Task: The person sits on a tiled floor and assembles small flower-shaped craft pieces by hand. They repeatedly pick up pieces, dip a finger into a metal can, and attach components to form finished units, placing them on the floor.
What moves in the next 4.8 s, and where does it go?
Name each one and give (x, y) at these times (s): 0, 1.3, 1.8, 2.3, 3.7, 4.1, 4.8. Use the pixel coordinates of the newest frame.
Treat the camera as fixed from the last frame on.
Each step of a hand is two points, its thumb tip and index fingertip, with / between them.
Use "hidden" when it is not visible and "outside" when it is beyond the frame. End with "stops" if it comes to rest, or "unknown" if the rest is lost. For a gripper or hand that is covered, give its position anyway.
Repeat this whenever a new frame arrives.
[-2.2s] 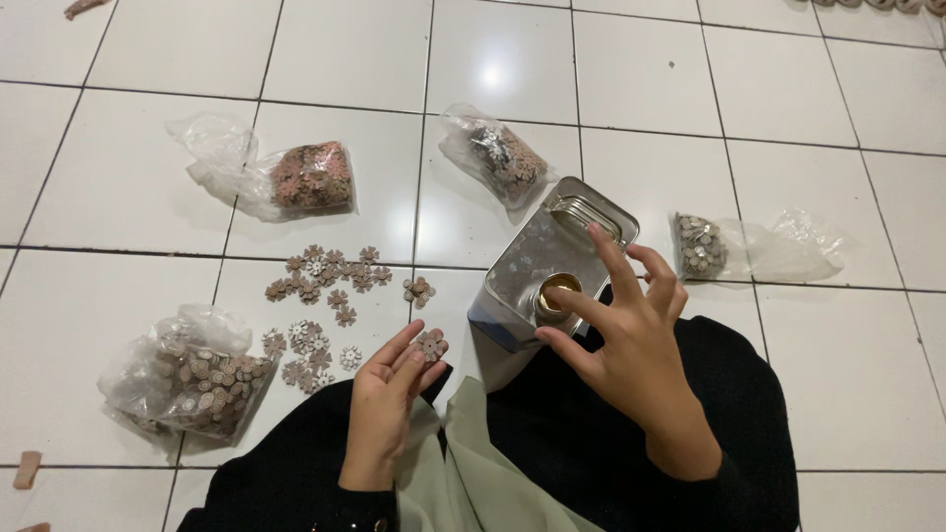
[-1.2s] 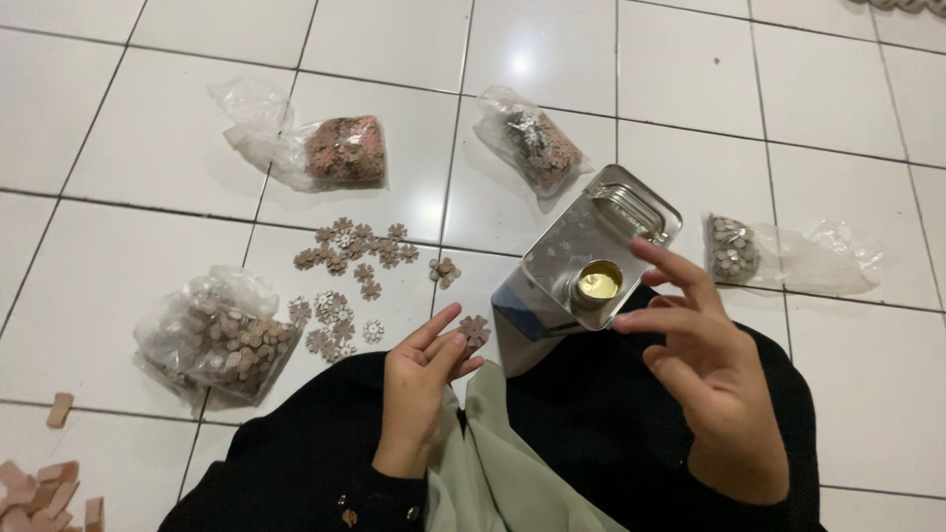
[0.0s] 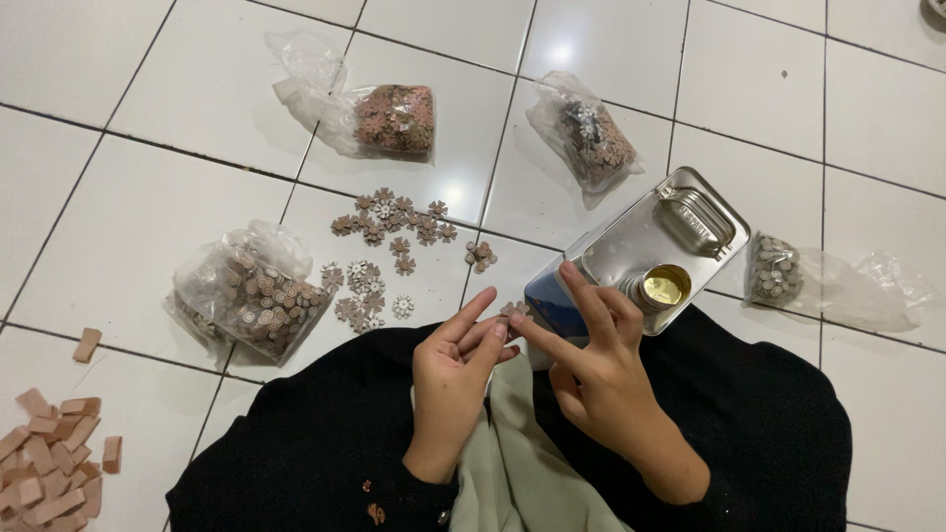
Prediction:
pinkish-brown flower cutout: (514, 313) (422, 275) (435, 274) (439, 279) (444, 288) (444, 286) (453, 290)
small round flower center: hidden hidden (479, 244) (468, 220) hidden hidden hidden
left hand: (500, 325)/(493, 289) (398, 271)/(387, 247) (405, 244)/(395, 222) (416, 246)/(405, 226) (424, 247)/(409, 227) (426, 248)/(408, 227) (437, 251)/(415, 227)
right hand: (569, 367)/(514, 323) (474, 271)/(475, 248) (466, 242)/(467, 207) (464, 234)/(472, 192) (477, 240)/(469, 197) (477, 237)/(465, 197) (457, 243)/(452, 209)

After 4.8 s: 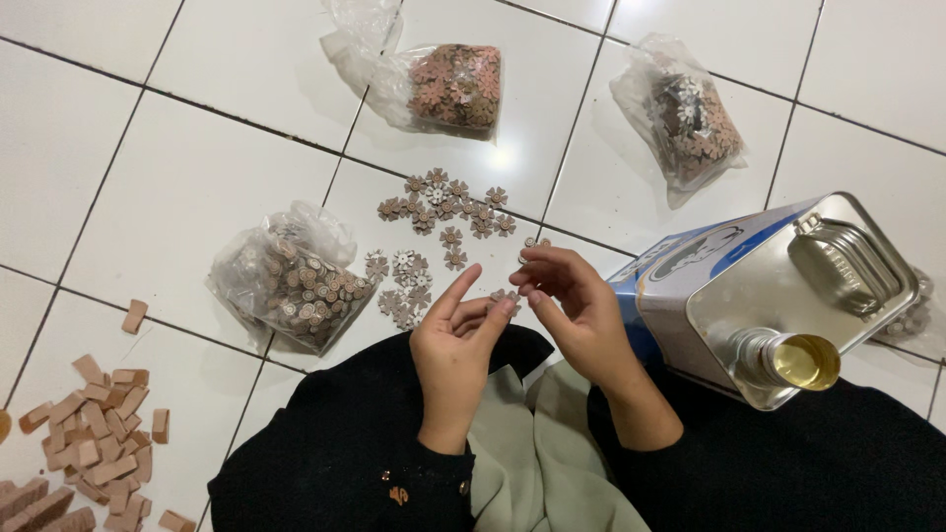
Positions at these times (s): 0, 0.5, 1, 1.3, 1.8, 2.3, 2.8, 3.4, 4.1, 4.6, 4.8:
pinkish-brown flower cutout: (506, 301) (477, 251) stops
pinkish-brown flower cutout: hidden (450, 307) (462, 328) (469, 339) (517, 366) (530, 340) (573, 358) (596, 370) (628, 411) stops
left hand: (506, 304)/(479, 265) (407, 277)/(369, 248) (475, 304)/(455, 292) (481, 328)/(471, 315) (515, 348)/(511, 323) (529, 324)/(528, 307) (567, 360)/(564, 333) (583, 372)/(588, 342) (616, 423)/(606, 364) (610, 431)/(602, 372) (610, 434)/(603, 375)
right hand: (531, 297)/(529, 253) (516, 283)/(520, 251) (502, 323)/(495, 290) (604, 466)/(587, 416) outside (882, 516)/(904, 475) (846, 485)/(861, 452) (931, 524)/(922, 457) outside/(715, 500) (665, 490)/(642, 451) (663, 487)/(641, 451)

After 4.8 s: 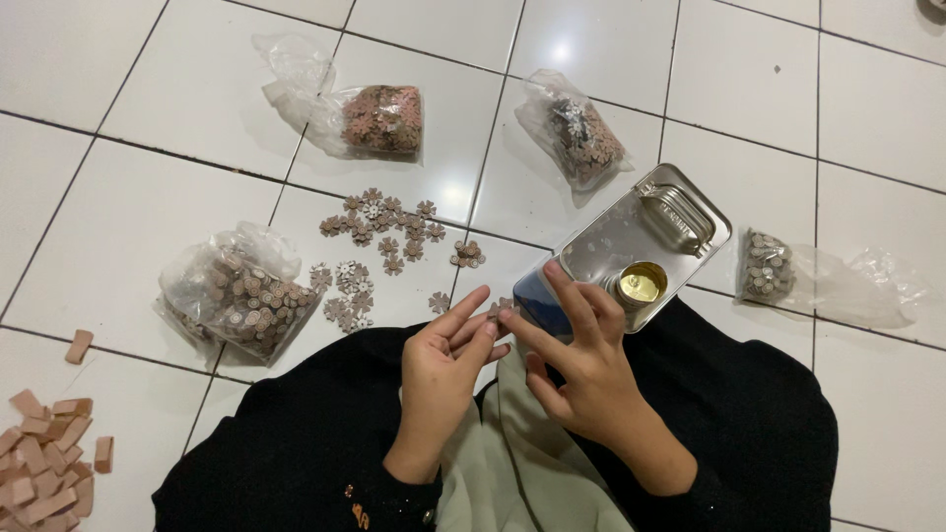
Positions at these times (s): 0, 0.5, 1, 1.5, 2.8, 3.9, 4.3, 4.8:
pinkish-brown flower cutout: (503, 312) (502, 312) (456, 294) (384, 261) (428, 271) (441, 285) (434, 278) (432, 280)
small round flower center: hidden hidden hidden hidden (430, 223) (418, 237) (415, 243) (412, 250)
left hand: (490, 325)/(486, 287) (490, 325)/(487, 287) (435, 298)/(428, 267) (344, 248)/(337, 227) (399, 249)/(393, 230) (412, 252)/(406, 228) (408, 250)/(394, 227) (392, 243)/(396, 224)
right hand: (534, 362)/(503, 321) (536, 359)/(502, 317) (520, 336)/(501, 312) (433, 271)/(422, 238) (433, 246)/(450, 192) (421, 253)/(433, 195) (460, 240)/(464, 199) (451, 236)/(450, 201)

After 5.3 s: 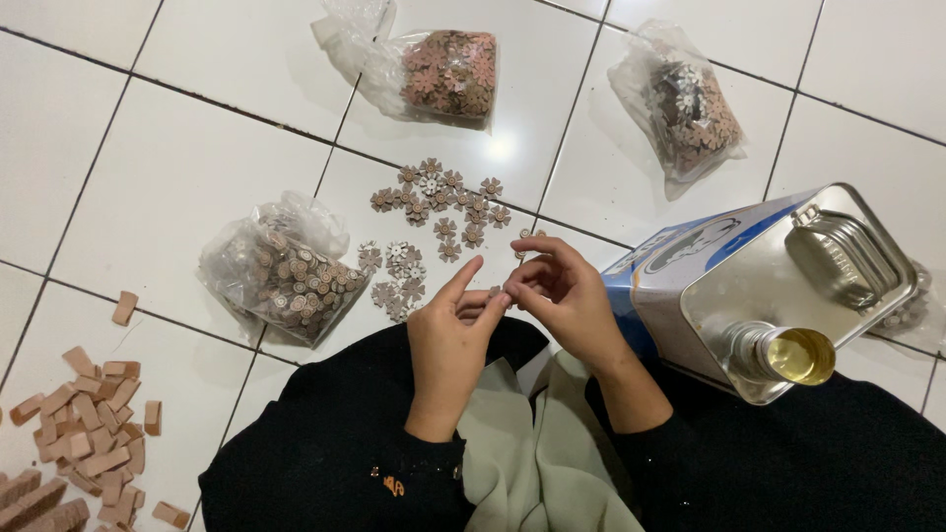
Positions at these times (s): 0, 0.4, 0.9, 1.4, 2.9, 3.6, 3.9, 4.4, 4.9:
pinkish-brown flower cutout: (503, 294) (506, 204) stops
pinkish-brown flower cutout: (494, 299) (494, 299) (499, 299) (489, 337) (569, 366) (589, 393) (594, 393) (593, 395) (580, 399)
left hand: (503, 295)/(480, 255) (456, 275)/(430, 242) (452, 278)/(457, 298) (479, 328)/(487, 322) (564, 382)/(567, 342) (578, 412)/(571, 355) (577, 415)/(571, 358) (581, 421)/(575, 363) (569, 414)/(560, 357)
right hand: (514, 288)/(514, 249) (523, 267)/(532, 242) (505, 294)/(504, 253) (576, 423)/(581, 374) outside (621, 479)/(612, 439) (618, 476)/(605, 431) (622, 475)/(606, 435) (641, 498)/(630, 457)

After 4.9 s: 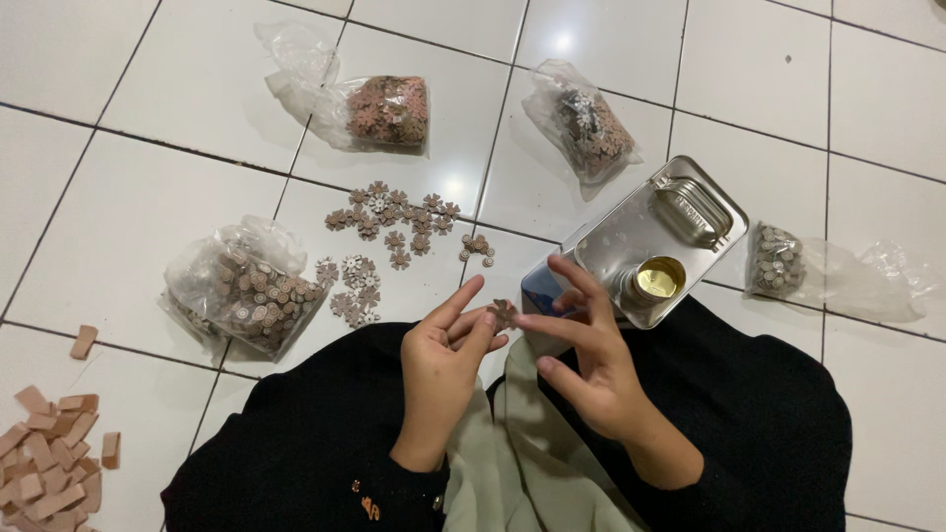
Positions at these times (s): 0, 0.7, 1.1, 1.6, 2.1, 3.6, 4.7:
pinkish-brown flower cutout: (501, 313) (415, 264) (437, 268) (434, 271) (443, 275) (439, 280) (446, 287)
small round flower center: hidden hidden hidden (459, 234) (440, 213) hidden hidden
left hand: (488, 316)/(479, 278) (380, 250)/(369, 227) (402, 235)/(390, 215) (404, 238)/(393, 217) (410, 239)/(397, 218) (416, 240)/(395, 216) (429, 243)/(402, 216)
right hand: (546, 367)/(530, 328) (456, 249)/(456, 217) (458, 237)/(448, 208) (464, 239)/(463, 201) (446, 228)/(457, 185) (470, 234)/(455, 194) (440, 236)/(439, 206)

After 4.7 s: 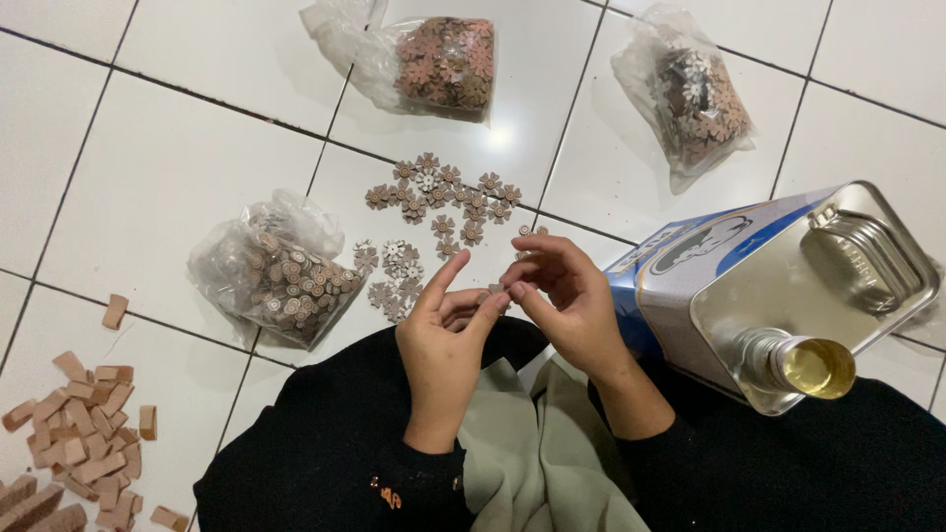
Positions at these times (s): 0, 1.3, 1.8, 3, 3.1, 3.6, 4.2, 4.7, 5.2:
pinkish-brown flower cutout: (498, 294) (462, 146) stops
pinkish-brown flower cutout: hidden hidden hidden (243, 318) (254, 313) (298, 324) (575, 383) (568, 375) (568, 378)
left hand: (501, 296)/(467, 252) (166, 369)/(209, 356) (396, 352)/(396, 334) (225, 326)/(237, 293) (237, 326)/(245, 291) (283, 331)/(289, 305) (555, 388)/(566, 352) stops
right hand: (515, 286)/(516, 246) (362, 259)/(367, 221) (461, 348)/(468, 304) (343, 289)/(316, 245) (318, 304)/(287, 250) (482, 429)/(445, 384) (786, 466)/(827, 436) (767, 443)/(804, 419) (909, 525)/(913, 469)

